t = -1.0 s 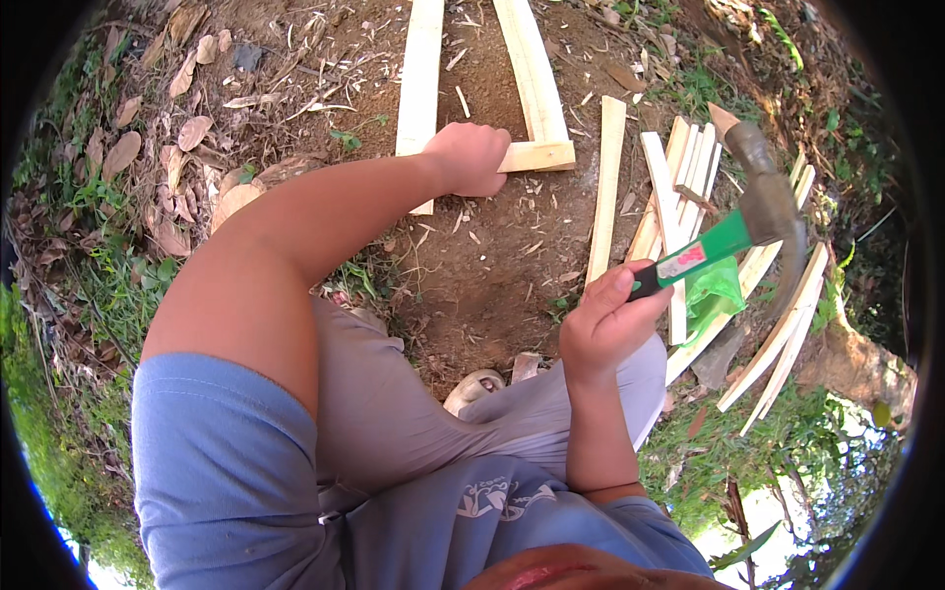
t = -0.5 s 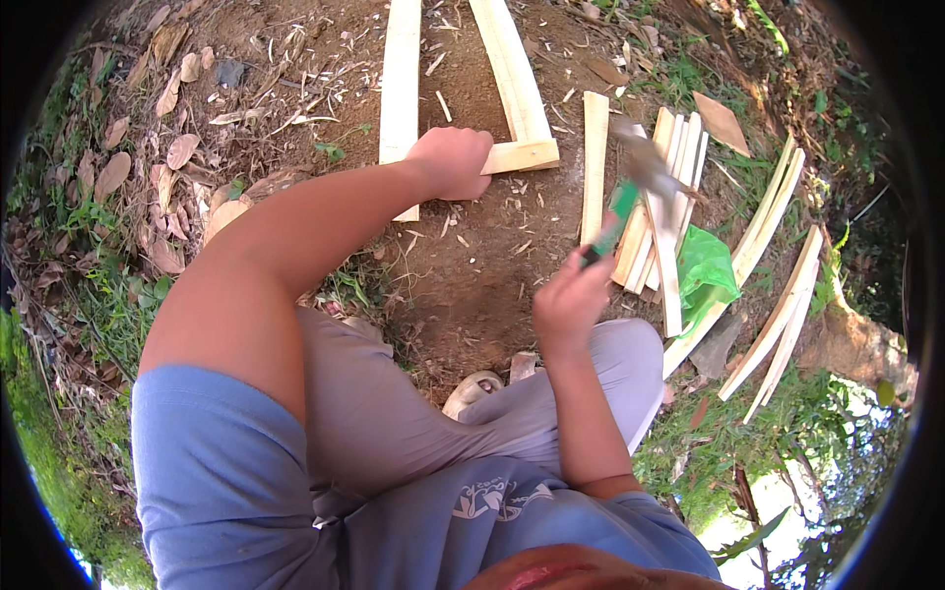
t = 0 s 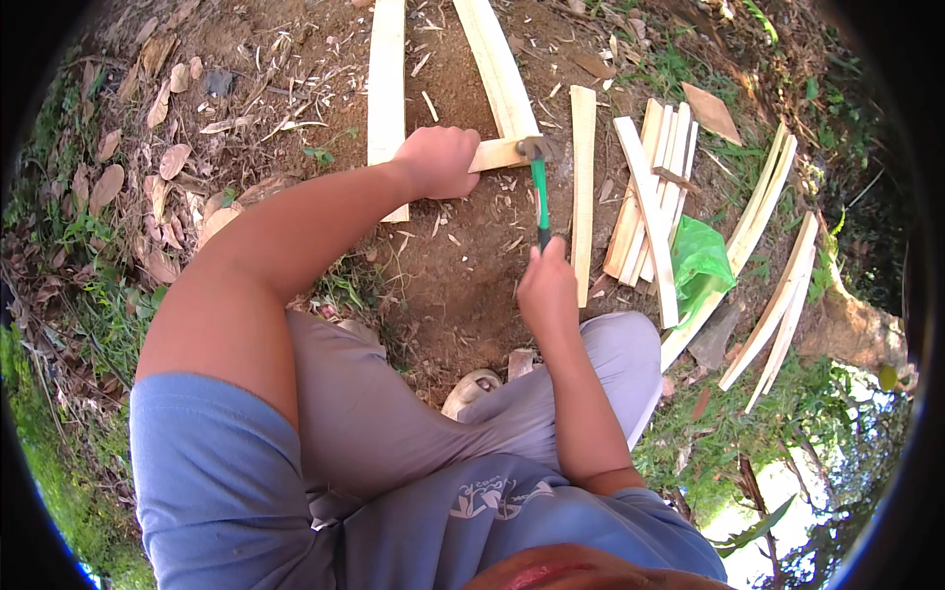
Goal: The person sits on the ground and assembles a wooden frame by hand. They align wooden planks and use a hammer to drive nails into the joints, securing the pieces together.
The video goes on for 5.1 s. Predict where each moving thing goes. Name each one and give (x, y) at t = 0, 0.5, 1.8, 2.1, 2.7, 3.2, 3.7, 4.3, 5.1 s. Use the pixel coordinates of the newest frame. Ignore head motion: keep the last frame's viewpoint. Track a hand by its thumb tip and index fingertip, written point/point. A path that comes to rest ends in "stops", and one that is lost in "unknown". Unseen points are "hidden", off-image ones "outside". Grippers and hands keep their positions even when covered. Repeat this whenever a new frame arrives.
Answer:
claw hammer with green and black handle: (539, 184) (539, 180) (580, 178) (700, 195) (585, 185) (617, 147) (599, 158) stops
short cut log: (239, 215) (239, 215) (239, 215) (239, 215) (239, 215) (239, 215) (239, 215) (239, 215) (242, 285)
left hand: (470, 175)/(458, 156) (472, 176)/(459, 157) (478, 178)/(461, 157) (478, 178)/(459, 157) (478, 178)/(459, 156) (480, 174)/(473, 133) (485, 182)/(476, 122) (214, 186)/(196, 179) (227, 227)/(221, 254)
right hand: (555, 253)/(563, 251) (542, 248)/(551, 251) (559, 250)/(567, 251) (597, 246)/(598, 251) (562, 246)/(572, 249) (610, 183)/(616, 192) (548, 166)/(579, 135) (463, 167)/(485, 124) (476, 165)/(490, 117)

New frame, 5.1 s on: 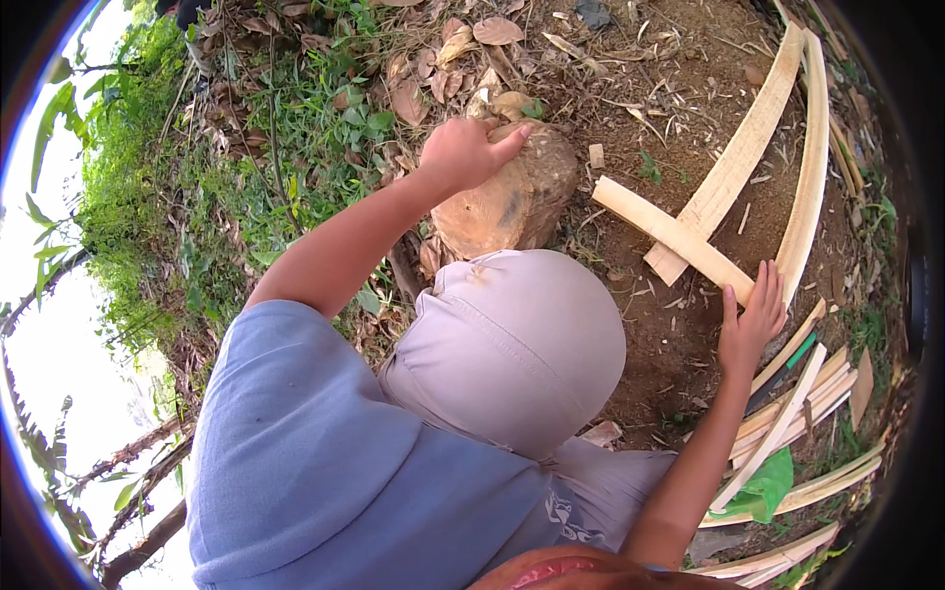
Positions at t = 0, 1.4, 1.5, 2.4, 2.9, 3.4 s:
short cut log: (502, 195) (462, 197) (455, 199) (492, 187) stops
left hand: (524, 134)/(487, 143) (428, 180)/(410, 203) (418, 187)/(407, 209) (613, 19)/outside (603, 17)/outside (598, 14)/outside
right hand: (731, 285)/(767, 263) (489, 242)/(508, 201) (476, 247)/(493, 205) (751, 244)/(794, 233) (748, 244)/(790, 239) (743, 242)/(788, 242)

